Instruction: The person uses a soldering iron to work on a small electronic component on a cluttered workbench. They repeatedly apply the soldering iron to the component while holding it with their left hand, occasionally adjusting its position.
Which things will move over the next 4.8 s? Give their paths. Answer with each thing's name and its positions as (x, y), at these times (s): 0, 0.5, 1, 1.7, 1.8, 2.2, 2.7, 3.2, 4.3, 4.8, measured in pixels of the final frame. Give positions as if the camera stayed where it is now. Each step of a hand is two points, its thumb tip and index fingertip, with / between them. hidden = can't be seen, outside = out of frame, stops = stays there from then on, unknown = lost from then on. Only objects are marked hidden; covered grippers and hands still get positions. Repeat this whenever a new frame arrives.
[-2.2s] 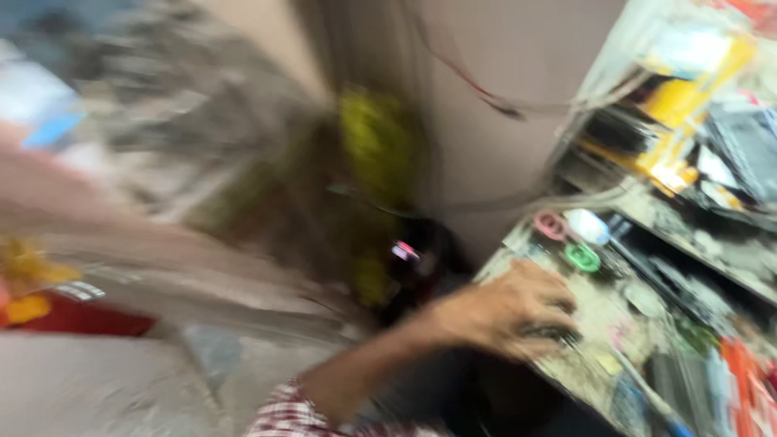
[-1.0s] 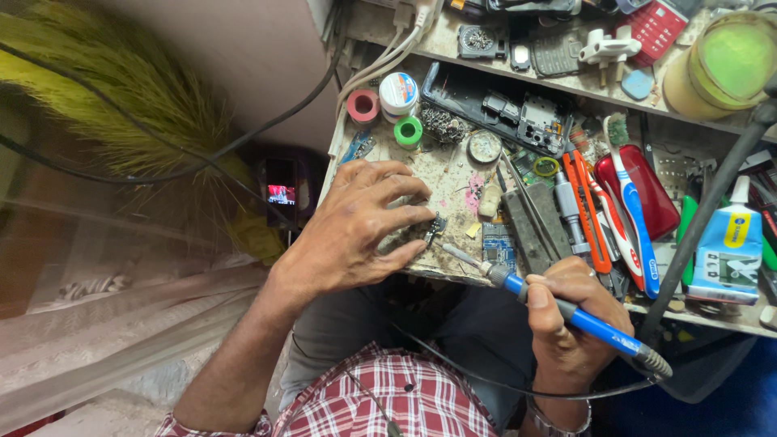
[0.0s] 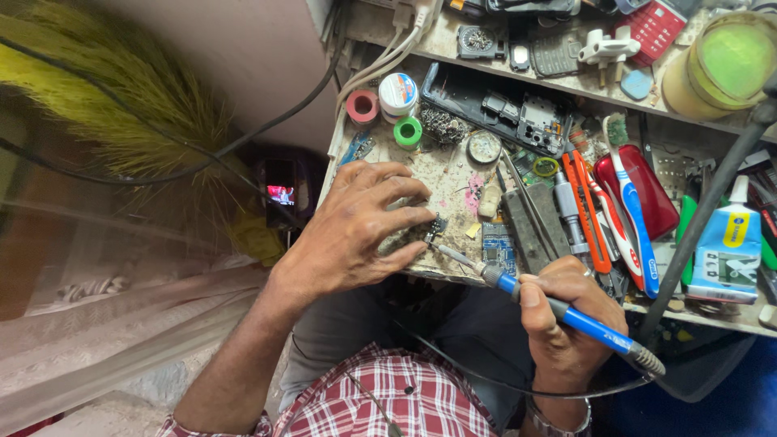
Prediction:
blue soldering iron: (546, 302) (545, 304) (554, 303) (561, 303) (560, 299) (508, 249) (499, 247) (468, 241) stops
left hand: (421, 248)/(432, 215) (421, 249)/(432, 216) (421, 252)/(432, 216) (419, 250)/(433, 217) (415, 249)/(433, 218) (409, 251)/(430, 220) (413, 251)/(409, 227) stops
right hand: (522, 279)/(532, 284) (522, 282)/(531, 286) (541, 281)/(547, 284) (553, 284)/(553, 287) (559, 288)/(557, 282) (468, 265)/(483, 252) (461, 245)/(474, 248) (436, 252)/(448, 245) stops

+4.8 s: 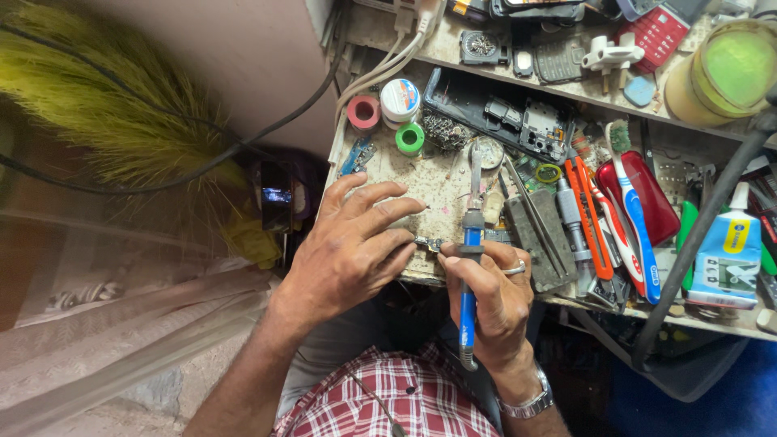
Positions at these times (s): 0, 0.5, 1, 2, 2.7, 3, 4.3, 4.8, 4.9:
blue soldering iron: (471, 252) (470, 252) (470, 252) (470, 253) (471, 256) (471, 257) (480, 257) (497, 258) (497, 258)
left hand: (413, 249)/(408, 239) (413, 249)/(409, 237) (412, 248)/(409, 236) (411, 249)/(407, 239) (412, 250)/(406, 241) (411, 250)/(404, 241) (415, 257)/(407, 247) (420, 258)/(419, 230) (420, 256)/(422, 224)
right hand: (443, 257)/(455, 259) (444, 258)/(453, 258) (445, 259)/(453, 258) (444, 258)/(452, 260) (446, 257)/(454, 258) (445, 257)/(453, 259) (450, 256)/(465, 263) (464, 256)/(482, 269) (465, 256)/(482, 269)

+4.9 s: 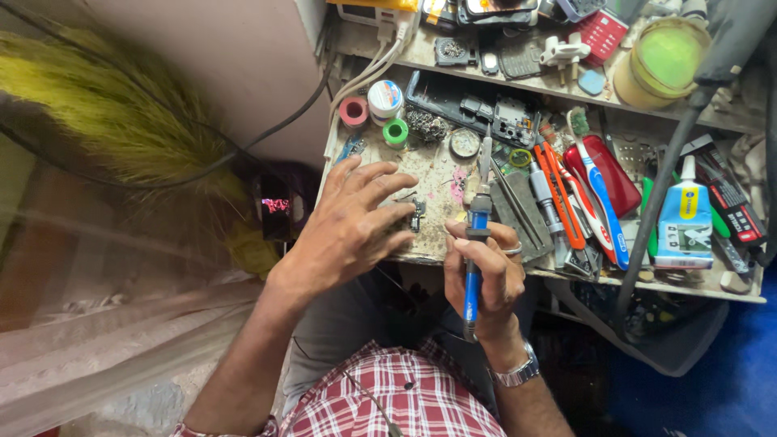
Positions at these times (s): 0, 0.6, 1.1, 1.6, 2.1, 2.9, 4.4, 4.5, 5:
blue soldering iron: (477, 233) (476, 234) (475, 234) (489, 237) (530, 295) (603, 311) (532, 302) (534, 303) (618, 268)
small dark circuit board component: (418, 215) (418, 212) (418, 212) (419, 216) (419, 216) (425, 195) (424, 219) (423, 220) (429, 215)
left hand: (409, 239)/(410, 209) (408, 234)/(411, 207) (408, 233)/(410, 204) (351, 291)/(350, 285) (366, 331)/(363, 321) (418, 202)/(432, 189) (415, 223)/(428, 201) (414, 223)/(427, 201) (421, 216)/(432, 198)
right hand: (450, 237)/(463, 241) (449, 238)/(465, 242) (448, 238)/(463, 242) (459, 242)/(475, 241) (499, 299)/(522, 279) (666, 342)/(619, 310) (507, 305)/(521, 283) (508, 306)/(522, 281) (639, 300)/(632, 274)

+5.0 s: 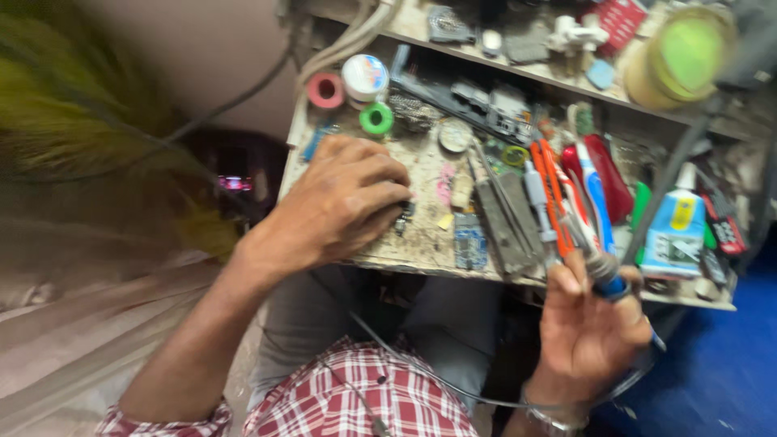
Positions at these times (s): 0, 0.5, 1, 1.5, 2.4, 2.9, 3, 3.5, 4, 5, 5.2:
blue soldering iron: (603, 274) (655, 266) (627, 285) (684, 285) (663, 276) (656, 272) (656, 273) (655, 273) (631, 281) (516, 301) (507, 299)
left hand: (395, 216)/(408, 196) (401, 209)/(423, 187) (525, 308)/(525, 292) (418, 187)/(409, 178) (289, 133)/(279, 130) (284, 106)/(306, 103) (290, 107)/(316, 102) (294, 101)/(298, 99) (270, 106)/(270, 93) (384, 235)/(394, 204) (383, 234)/(392, 203)
right hand: (624, 310)/(617, 281) (677, 302)/(639, 283) (653, 315)/(622, 294) (702, 327)/(669, 302) (685, 318)/(653, 296) (681, 316)/(650, 296) (680, 316)/(650, 296) (682, 315)/(651, 294) (668, 319)/(626, 293) (516, 297)/(509, 282) (499, 296)/(504, 279)

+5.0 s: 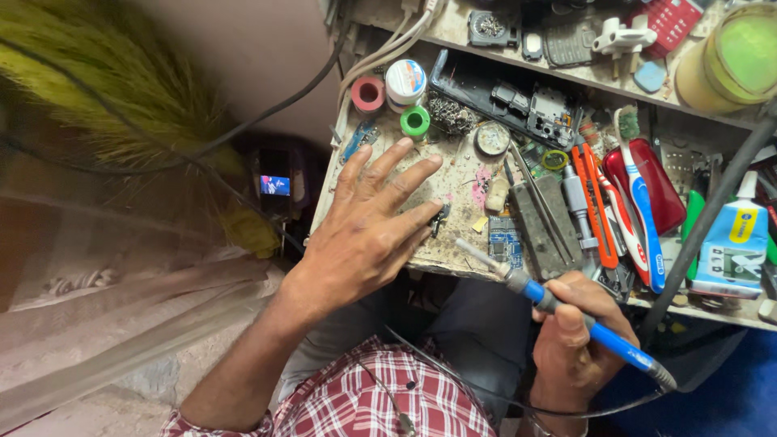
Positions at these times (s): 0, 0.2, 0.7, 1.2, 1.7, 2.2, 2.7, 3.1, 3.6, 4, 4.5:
blue soldering iron: (562, 311) (553, 308) (542, 313) (542, 313) (540, 312) (541, 312) (540, 311) (538, 310) (536, 311) (542, 311) (536, 309)
right hand: (563, 307)/(555, 290) (544, 304)/(550, 287) (516, 304)/(528, 288) (513, 303)/(524, 284) (510, 304)/(521, 285) (511, 300)/(522, 282) stops

